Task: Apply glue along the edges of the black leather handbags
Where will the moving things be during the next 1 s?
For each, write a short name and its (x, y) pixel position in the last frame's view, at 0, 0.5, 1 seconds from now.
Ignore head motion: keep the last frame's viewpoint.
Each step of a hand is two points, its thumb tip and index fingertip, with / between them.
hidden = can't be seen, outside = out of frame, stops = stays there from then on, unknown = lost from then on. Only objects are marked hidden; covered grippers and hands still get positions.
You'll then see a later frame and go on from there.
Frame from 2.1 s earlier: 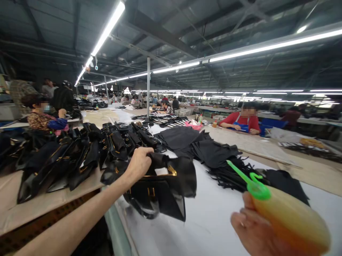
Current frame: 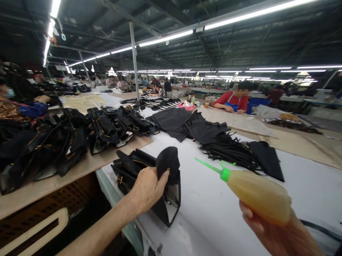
glue bottle with green nozzle: (258, 196) (224, 196) (222, 196)
left hand: (167, 169)/(163, 183) (160, 150)/(161, 159) (156, 147)/(155, 147)
right hand: (273, 196)/(252, 177) (240, 195)/(221, 176) (235, 195)/(218, 176)

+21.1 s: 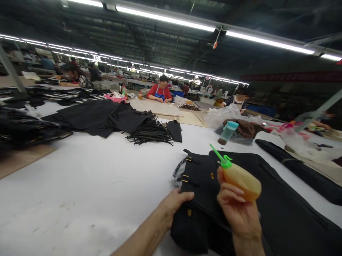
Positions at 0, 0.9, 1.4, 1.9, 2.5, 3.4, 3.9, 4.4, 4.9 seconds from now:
glue bottle with green nozzle: (240, 181) hidden hidden (178, 161) (140, 141) hidden hidden outside outside
black leather handbag: (202, 198) (118, 215) (73, 225) (16, 180) outside hidden hidden hidden hidden

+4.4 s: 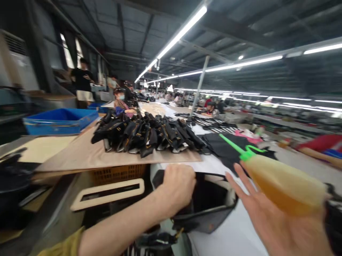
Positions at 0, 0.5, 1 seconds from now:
glue bottle with green nozzle: (283, 183) (290, 196) (336, 223)
black leather handbag: (198, 203) (202, 205) (213, 205)
left hand: (192, 183)/(188, 183) (181, 188)/(189, 179) (196, 182)/(203, 178)
right hand: (323, 188)/(283, 169) (341, 198)/(280, 173) outside/(318, 188)

